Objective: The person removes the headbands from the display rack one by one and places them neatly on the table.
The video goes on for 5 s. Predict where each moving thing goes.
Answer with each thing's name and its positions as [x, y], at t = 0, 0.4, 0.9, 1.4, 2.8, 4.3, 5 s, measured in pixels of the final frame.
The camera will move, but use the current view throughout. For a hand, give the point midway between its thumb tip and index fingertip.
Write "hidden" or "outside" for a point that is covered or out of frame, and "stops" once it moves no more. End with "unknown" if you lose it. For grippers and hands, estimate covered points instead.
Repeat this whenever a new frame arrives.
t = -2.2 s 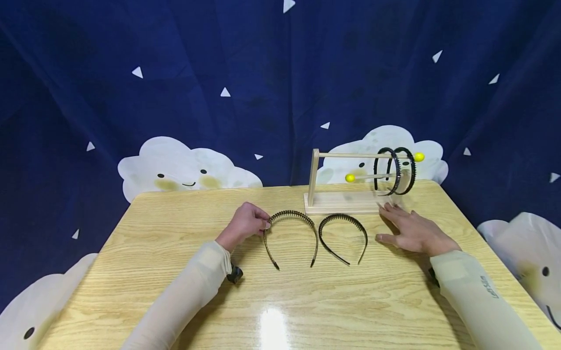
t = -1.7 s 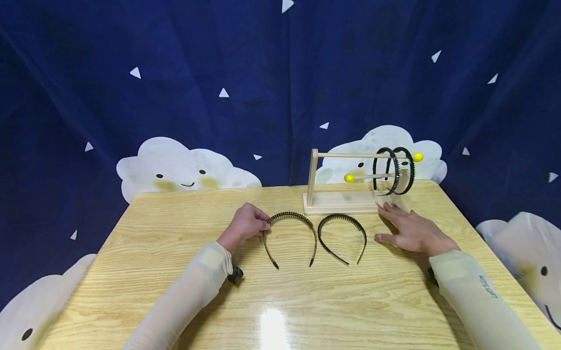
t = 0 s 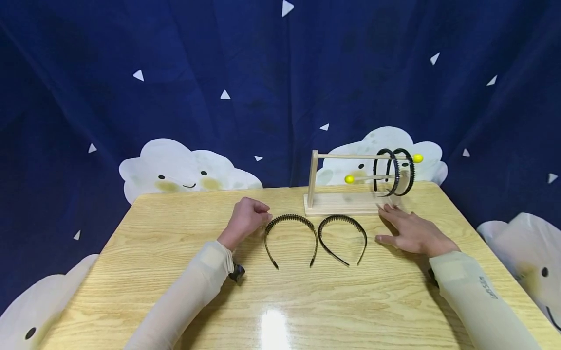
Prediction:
left hand: [273, 212] [287, 203] [303, 196] [317, 193] [365, 190] [383, 170] [399, 167]

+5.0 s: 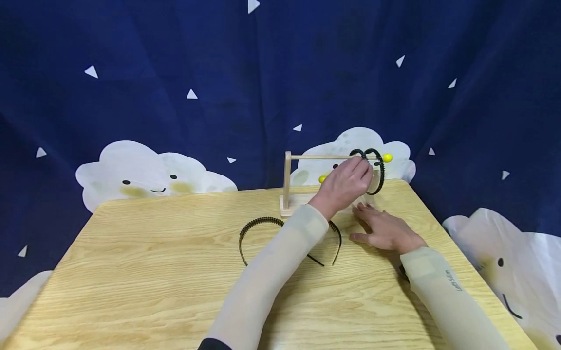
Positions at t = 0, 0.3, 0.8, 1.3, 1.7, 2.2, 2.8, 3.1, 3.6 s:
black toothed headband: [359, 156] [359, 156] [357, 155] [362, 166] [362, 163] [364, 156] [362, 148] [361, 144] [364, 143]
left hand: [369, 167] [372, 167] [374, 167] [373, 166] [373, 161] [374, 149] [371, 137] [370, 132] [368, 126]

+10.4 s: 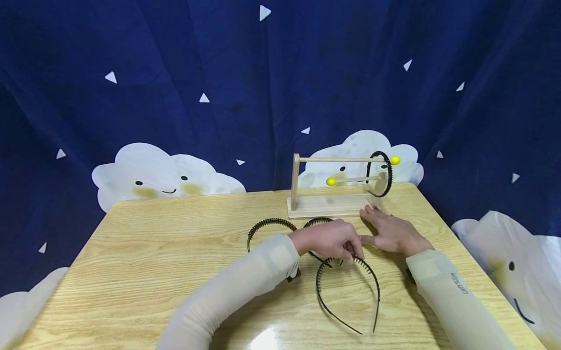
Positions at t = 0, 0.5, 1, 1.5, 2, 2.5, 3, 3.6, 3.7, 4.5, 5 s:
black toothed headband: [348, 289] [349, 297] [349, 301] stops
left hand: [359, 262] [360, 269] [361, 274] [361, 275] [360, 277] [357, 278] [357, 278] [367, 258] [368, 251] [379, 203] [383, 187]

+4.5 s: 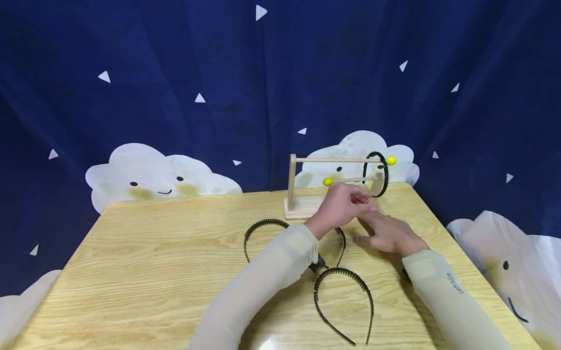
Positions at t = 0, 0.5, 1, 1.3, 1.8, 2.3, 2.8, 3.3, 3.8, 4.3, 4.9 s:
black toothed headband: [376, 174] [376, 174] [376, 174] [376, 174] [377, 172] [378, 172] [377, 169] [385, 164] [389, 162] [393, 160] [400, 156]
left hand: [375, 203] [379, 188] [384, 180] [385, 179] [389, 179] [389, 180] [391, 178] [400, 174] [404, 173] [409, 172] [420, 173]
right hand: [356, 223] [357, 222] [356, 222] [356, 223] [358, 222] [359, 222] [360, 221] [364, 228] [365, 230] [366, 232] [369, 235]

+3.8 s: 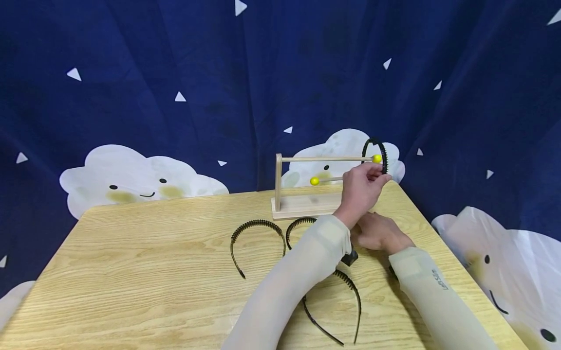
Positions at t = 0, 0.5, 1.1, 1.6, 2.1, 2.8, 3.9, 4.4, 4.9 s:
black toothed headband: [375, 160] [379, 159] [385, 155] [387, 155] [376, 164] [357, 178] [333, 189] [323, 197] [312, 206]
left hand: [389, 172] [394, 171] [405, 171] [406, 175] [396, 186] [375, 202] [356, 209] [348, 215] [338, 224]

